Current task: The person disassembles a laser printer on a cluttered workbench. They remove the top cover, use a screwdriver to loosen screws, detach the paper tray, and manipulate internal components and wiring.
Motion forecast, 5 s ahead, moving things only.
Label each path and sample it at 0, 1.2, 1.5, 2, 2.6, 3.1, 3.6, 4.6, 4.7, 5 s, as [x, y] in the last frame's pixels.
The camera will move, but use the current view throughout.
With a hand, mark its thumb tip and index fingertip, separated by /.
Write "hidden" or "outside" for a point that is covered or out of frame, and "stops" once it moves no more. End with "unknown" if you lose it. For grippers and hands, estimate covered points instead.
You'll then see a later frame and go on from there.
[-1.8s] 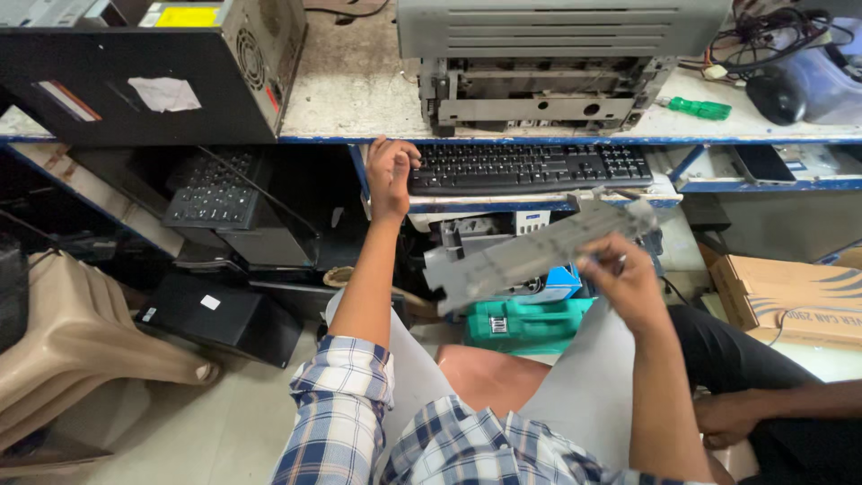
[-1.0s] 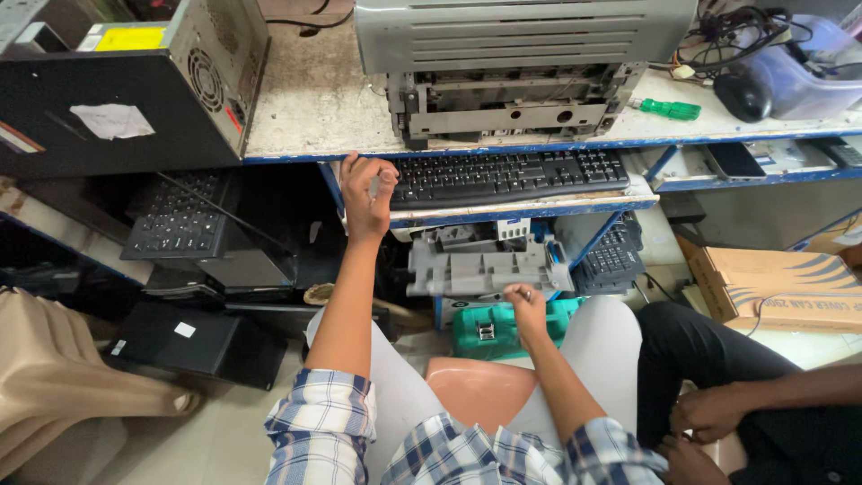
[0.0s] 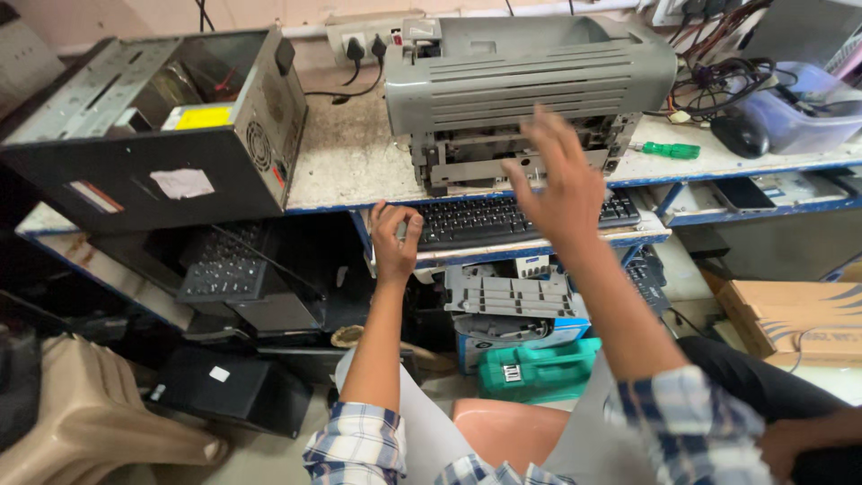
gray laser printer: [525, 97] [522, 73] [520, 90] [516, 87] [504, 88] [487, 63] [497, 70] [534, 42] [561, 43] [565, 67]
thin silver metal tool: hidden [608, 148] [616, 140] hidden hidden [566, 176] [588, 188] [574, 180] [569, 187] [561, 191]
left hand: [420, 215]/[416, 223] [391, 46]/[404, 33] [387, 51]/[402, 43] [381, 52]/[391, 39] [386, 63]/[375, 82] [382, 73]/[380, 81] [384, 82]/[379, 97] [461, 147]/[454, 135] [443, 133]/[439, 126] [444, 89]/[450, 91]
right hand: [506, 164]/[525, 127] [491, 132]/[519, 61] [499, 129]/[518, 59] [489, 111]/[516, 63] [532, 74]/[529, 52] [427, 134]/[455, 89] [497, 142]/[483, 87] [470, 127]/[479, 103] [457, 142]/[483, 110] [454, 148]/[485, 113]

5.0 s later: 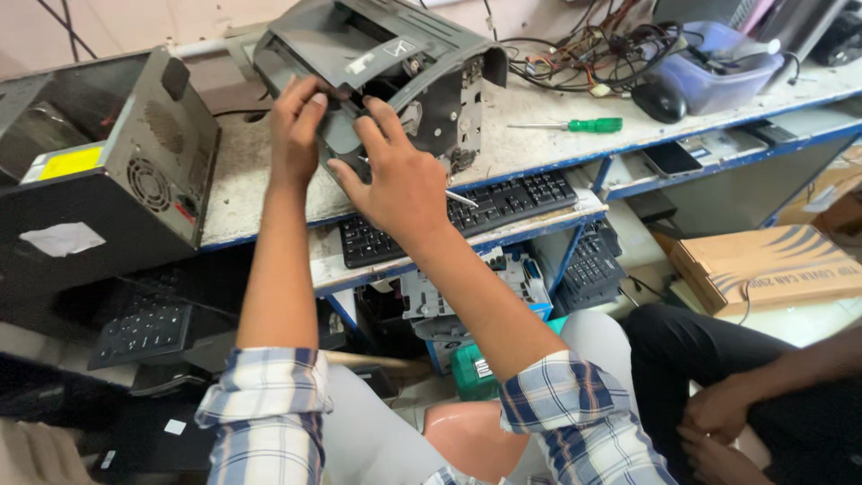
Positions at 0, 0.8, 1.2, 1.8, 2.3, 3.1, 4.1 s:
gray laser printer: [384, 81] [340, 87] [348, 74] [344, 104] [366, 110] [379, 107] [383, 110]
thin silver metal tool: [458, 198] [415, 200] [445, 182] hidden hidden hidden [634, 99]
left hand: [321, 101]/[334, 101] [313, 112]/[331, 94] [321, 104]/[338, 84] [411, 110]/[397, 102] [337, 142]/[330, 123] [260, 25]/outside [287, 41]/[261, 16]
right hand: [333, 167]/[360, 125] [324, 168]/[346, 130] [337, 161]/[360, 122] [455, 123]/[469, 99] [504, 84]/[500, 77] [504, 70]/[510, 38] outside/[694, 20]

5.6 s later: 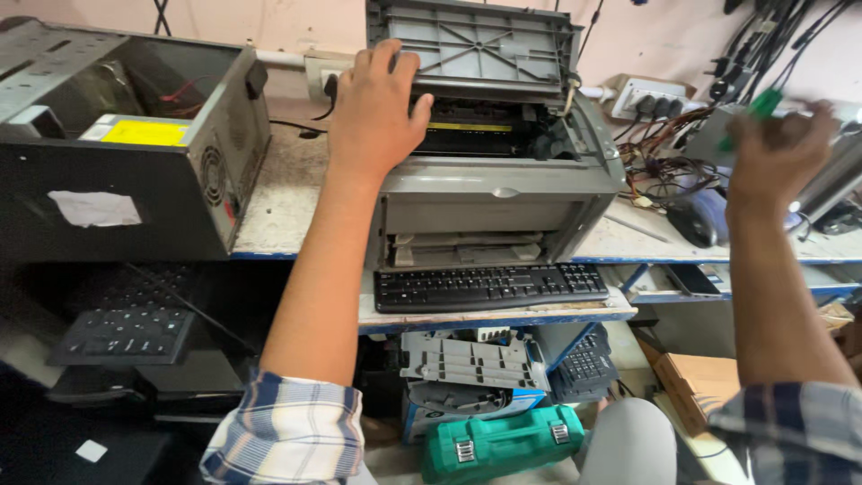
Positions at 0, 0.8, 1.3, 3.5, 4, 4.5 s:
green-handled screwdriver: [754, 115] [665, 50] [632, 61] hidden hidden [609, 54]
left hand: [427, 98]/[414, 62] [433, 104]/[423, 64] [426, 118]/[418, 68] [430, 119]/[432, 70] [431, 117]/[429, 68] [568, 90]/[568, 64]
right hand: [740, 119]/[781, 98] [655, 37]/[692, 24] [649, 33]/[647, 36] unknown

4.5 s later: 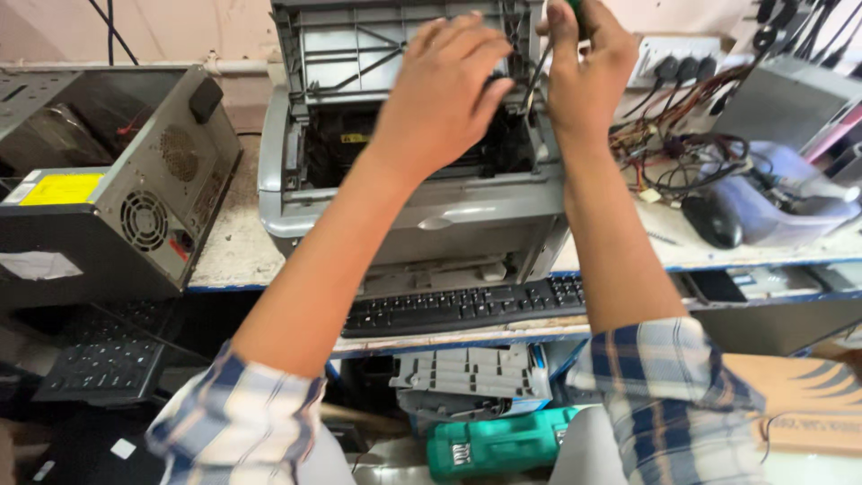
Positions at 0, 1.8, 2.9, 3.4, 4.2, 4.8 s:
green-handled screwdriver: [555, 34] [564, 21] [556, 18] [566, 6] [564, 8] [572, 20]
left hand: [502, 88]/[498, 55] [553, 58]/[549, 47] [560, 66]/[534, 62] [559, 66]/[538, 55] [560, 64]/[540, 60] [513, 109]/[525, 93]
right hand: [555, 10]/[557, 19] outside outside outside outside outside

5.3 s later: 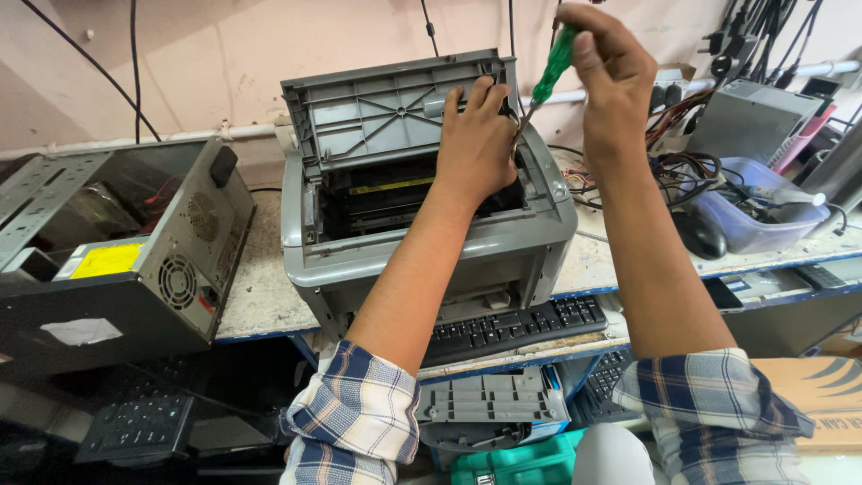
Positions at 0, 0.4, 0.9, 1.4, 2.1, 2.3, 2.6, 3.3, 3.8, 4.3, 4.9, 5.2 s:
green-handled screwdriver: [545, 84] [549, 88] [551, 90] [541, 91] [569, 147] [546, 163] [542, 164] [530, 171] [554, 160] [423, 111] [274, 92] [267, 100]
left hand: [500, 152]/[507, 142] [507, 157]/[511, 138] [507, 162]/[507, 140] [507, 155]/[509, 138] [506, 156]/[508, 143] [506, 152]/[510, 138] [507, 153]/[509, 143] [284, 138]/[275, 137] [258, 281]/[262, 279] [269, 167]/[282, 149] [289, 188]/[305, 168] [289, 188]/[304, 165]
right hand: [568, 46]/[567, 23] [559, 52]/[580, 28] [590, 46]/[589, 35] [540, 80]/[555, 47] [610, 110]/[602, 91] [587, 120]/[587, 100] [582, 124]/[585, 103] [562, 132]/[568, 113] [590, 144]/[584, 129] [427, 84]/[447, 41] [265, 92]/[256, 46] [252, 98]/[244, 46]

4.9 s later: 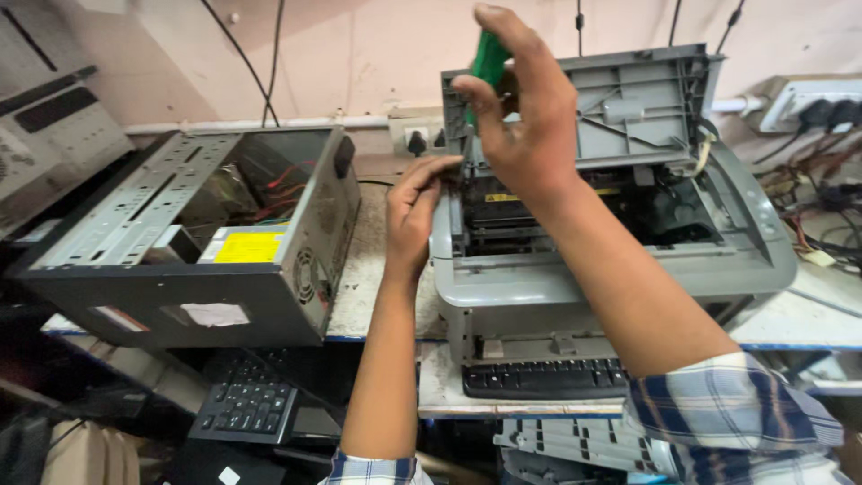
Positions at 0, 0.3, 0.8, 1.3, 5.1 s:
gray laser printer: [606, 249] [610, 245] [605, 246] [606, 246] [628, 249]
green-handled screwdriver: [482, 81] [473, 89] [471, 102] [453, 119] [431, 107]
left hand: [436, 185]/[457, 165] [436, 185]/[458, 162] [433, 188]/[457, 165] [434, 185]/[456, 167] [437, 156]/[438, 135]
right hand: [464, 79]/[489, 26] [448, 85]/[477, 25] [445, 92]/[473, 34] [422, 119]/[447, 61] [428, 70]/[434, 78]

